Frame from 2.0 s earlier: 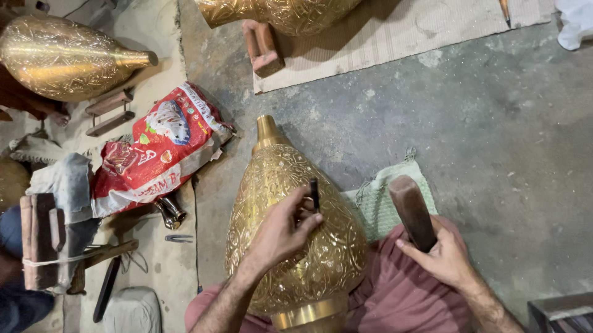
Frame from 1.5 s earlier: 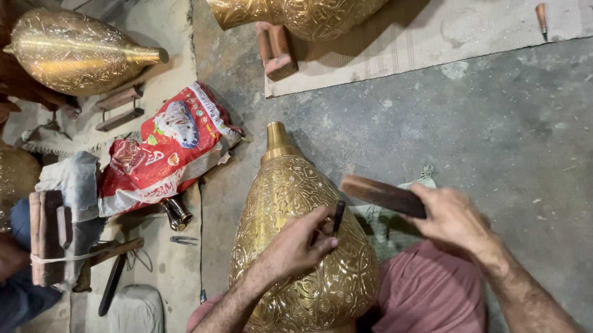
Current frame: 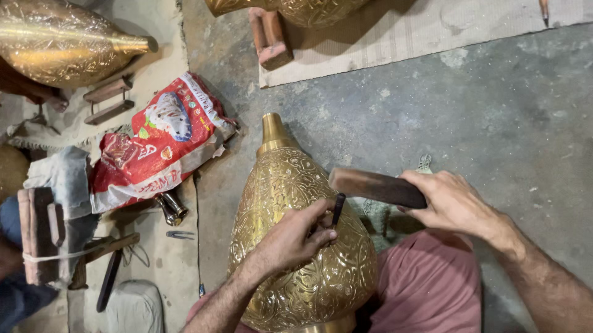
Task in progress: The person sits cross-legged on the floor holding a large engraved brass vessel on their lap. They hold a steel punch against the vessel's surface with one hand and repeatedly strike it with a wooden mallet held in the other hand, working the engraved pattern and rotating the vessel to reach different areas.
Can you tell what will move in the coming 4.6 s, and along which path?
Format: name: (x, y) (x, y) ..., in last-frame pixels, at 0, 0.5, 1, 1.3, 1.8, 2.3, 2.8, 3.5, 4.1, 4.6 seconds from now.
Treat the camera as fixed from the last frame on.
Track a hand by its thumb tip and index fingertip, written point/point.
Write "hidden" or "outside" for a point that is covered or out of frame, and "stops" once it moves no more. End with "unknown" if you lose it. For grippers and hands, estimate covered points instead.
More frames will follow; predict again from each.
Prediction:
dark steel punch: (337, 211) (351, 228) (356, 227) (355, 225) (354, 226) (358, 229) (359, 233) (360, 230) (328, 226) (361, 247)
flat wooden mallet: (382, 189) (399, 205) (396, 210) (400, 204) (399, 203) (404, 200) (393, 214) (403, 205) (445, 219) (413, 239)
left hand: (336, 233)/(339, 211) (343, 249)/(343, 234) (349, 247)/(349, 234) (347, 246)/(347, 233) (347, 247)/(345, 237) (352, 247)/(350, 238) (351, 254)/(348, 240) (354, 251)/(349, 240) (328, 255)/(327, 229) (355, 269)/(357, 245)
right hand: (404, 206)/(398, 183) (398, 232)/(401, 204) (405, 228)/(408, 197) (407, 227)/(408, 210) (408, 227)/(408, 208) (410, 228)/(413, 206) (397, 226)/(406, 192) (406, 225)/(409, 207) (413, 256)/(421, 248) (413, 277)/(418, 243)

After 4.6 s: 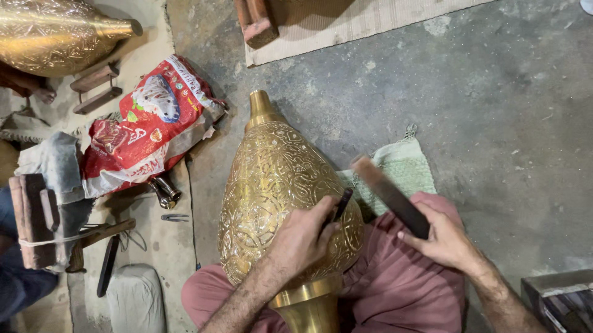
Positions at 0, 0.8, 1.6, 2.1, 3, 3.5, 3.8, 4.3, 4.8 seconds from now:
dark steel punch: (342, 204) (347, 206) (348, 201) (346, 201) (346, 201) (335, 192) (328, 209) (330, 208) (326, 213)
flat wooden mallet: (395, 200) (400, 172) (383, 191) (406, 152) (394, 167) (414, 160) (397, 176) (362, 174) (356, 175)
left hand: (336, 224)/(339, 202) (338, 227)/(339, 209) (341, 219)/(344, 202) (340, 222)/(340, 200) (341, 222)/(339, 203) (331, 210)/(334, 191) (330, 227)/(326, 208) (330, 226)/(327, 203) (330, 229)/(322, 210)
right hand: (395, 235)/(400, 204) (395, 212)/(400, 196) (398, 224)/(401, 206) (385, 200)/(390, 184) (395, 203)/(399, 182) (408, 199)/(413, 179) (396, 213)/(403, 189) (393, 194)/(388, 177) (397, 188)/(387, 175)

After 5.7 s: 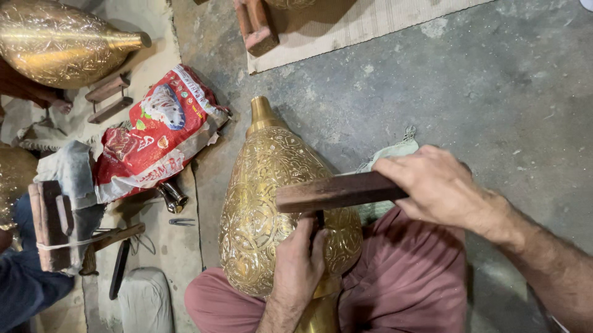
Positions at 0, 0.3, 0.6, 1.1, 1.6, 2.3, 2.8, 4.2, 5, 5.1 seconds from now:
dark steel punch: (319, 221) (317, 217) (319, 218) (318, 217) (316, 221) (316, 223) (315, 226) (338, 203) (310, 194) (278, 192)
flat wooden mallet: (346, 191) (344, 181) (347, 164) (348, 161) (340, 176) (341, 179) (341, 184) (414, 162) (400, 185) (412, 182)
left hand: (323, 231)/(316, 216) (321, 232)/(311, 210) (321, 235)/(312, 215) (320, 232)/(314, 210) (321, 236)/(309, 216) (321, 237)/(312, 217) (321, 238)/(309, 215) (332, 226)/(333, 205) (314, 218)/(313, 196) (287, 217)/(281, 195)
right hand: (395, 189)/(380, 180) (387, 189)/(377, 180) (390, 190)/(380, 177) (386, 195)/(377, 176) (383, 192)/(371, 174) (379, 193)/(371, 175) (382, 191)/(376, 179) (392, 201)/(401, 184) (396, 219)/(400, 192) (397, 221)/(408, 191)

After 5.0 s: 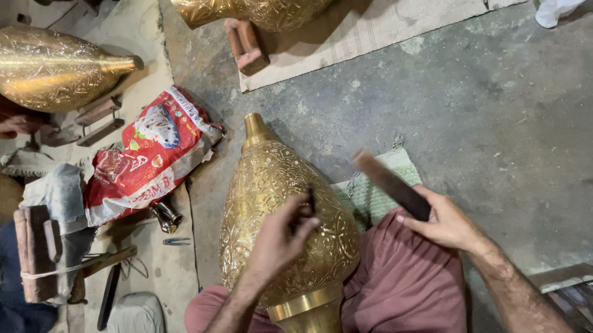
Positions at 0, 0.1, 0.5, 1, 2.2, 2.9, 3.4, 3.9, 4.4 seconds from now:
large engraved brass vase: (288, 224) (288, 224) (287, 231) (281, 239) (280, 247) (279, 235) (279, 234) (270, 255) (276, 252)
dark steel punch: (310, 201) (280, 200) (250, 245) (241, 307) outside (245, 317) (238, 322) (296, 324) (344, 302)
flat wooden mallet: (395, 188) (405, 185) (408, 225) (400, 276) (370, 297) (342, 265) (346, 254) (381, 270) (406, 304)
left hand: (316, 224)/(313, 202) (289, 224)/(282, 203) (268, 266)/(259, 249) (257, 324)/(252, 303) outside/(246, 328) (256, 332)/(246, 311) outside/(239, 317) outside/(299, 316) (324, 310)/(347, 294)
right hand: (393, 220)/(395, 195) (395, 222)/(402, 194) (392, 260)/(404, 236) (380, 296)/(390, 276) (351, 310)/(356, 292) (323, 285)/(337, 255) (330, 276)/(340, 251) (366, 293)/(372, 270) (390, 329)/(395, 306)

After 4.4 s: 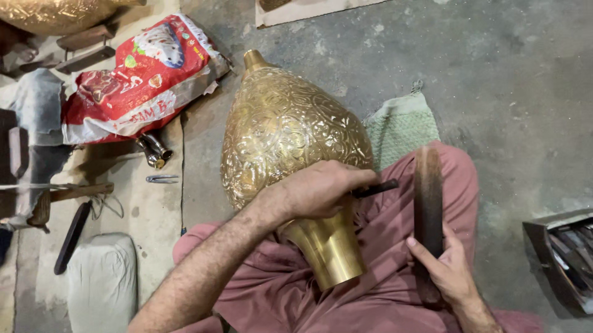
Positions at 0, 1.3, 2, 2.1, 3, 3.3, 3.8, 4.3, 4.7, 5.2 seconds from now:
dark steel punch: (375, 189) (375, 229) (373, 235) (373, 234) (373, 234) (371, 230) (370, 226) (368, 225) (367, 223) (364, 219)
flat wooden mallet: (428, 215) (436, 252) (419, 257) (420, 258) (426, 259) (408, 246) (431, 244) (424, 250) (429, 248) (424, 241)
left hand: (351, 200)/(380, 179) (349, 230)/(381, 229) (347, 228)/(379, 234) (343, 230)/(378, 233) (350, 227)/(380, 231) (349, 224)/(377, 229) (348, 216)/(375, 222) (347, 215)/(375, 220) (345, 215)/(375, 220) (343, 213)/(364, 217)
right hand: (409, 239)/(415, 219) (387, 261)/(404, 250) (375, 262)/(393, 249) (377, 262)/(394, 248) (377, 263)/(394, 248) (375, 264)/(399, 246) (382, 261)/(401, 246) (380, 262)/(404, 244) (380, 259)/(393, 247) (379, 254)/(399, 237)

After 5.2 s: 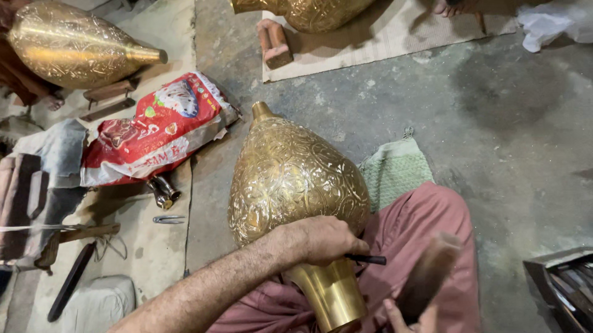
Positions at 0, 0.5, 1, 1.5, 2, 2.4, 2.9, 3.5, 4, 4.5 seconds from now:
dark steel punch: (366, 258) (362, 259) (359, 257) (359, 252) (355, 253) (350, 249) (342, 248) (336, 247) (327, 247) (319, 248)
flat wooden mallet: (425, 280) (398, 275) (406, 273) (412, 270) (417, 265) (403, 256) (401, 245) (420, 223) (411, 217) (376, 219)
left hand: (345, 252)/(366, 256) (337, 252)/(362, 253) (330, 254)/(361, 250) (341, 253)/(358, 249) (333, 251)/(356, 244) (325, 257)/(351, 242) (325, 263)/(348, 241) (328, 265)/(339, 239) (323, 267)/(330, 238) (317, 264)/(319, 238)
right hand: (382, 295)/(401, 277) (385, 296)/(417, 266) (386, 299)/(409, 272) (391, 295)/(414, 263) (401, 284)/(421, 254) (414, 281)/(430, 244) (417, 268)/(424, 232) (417, 251)/(417, 219) (416, 241)/(414, 214) (413, 227)/(399, 194)

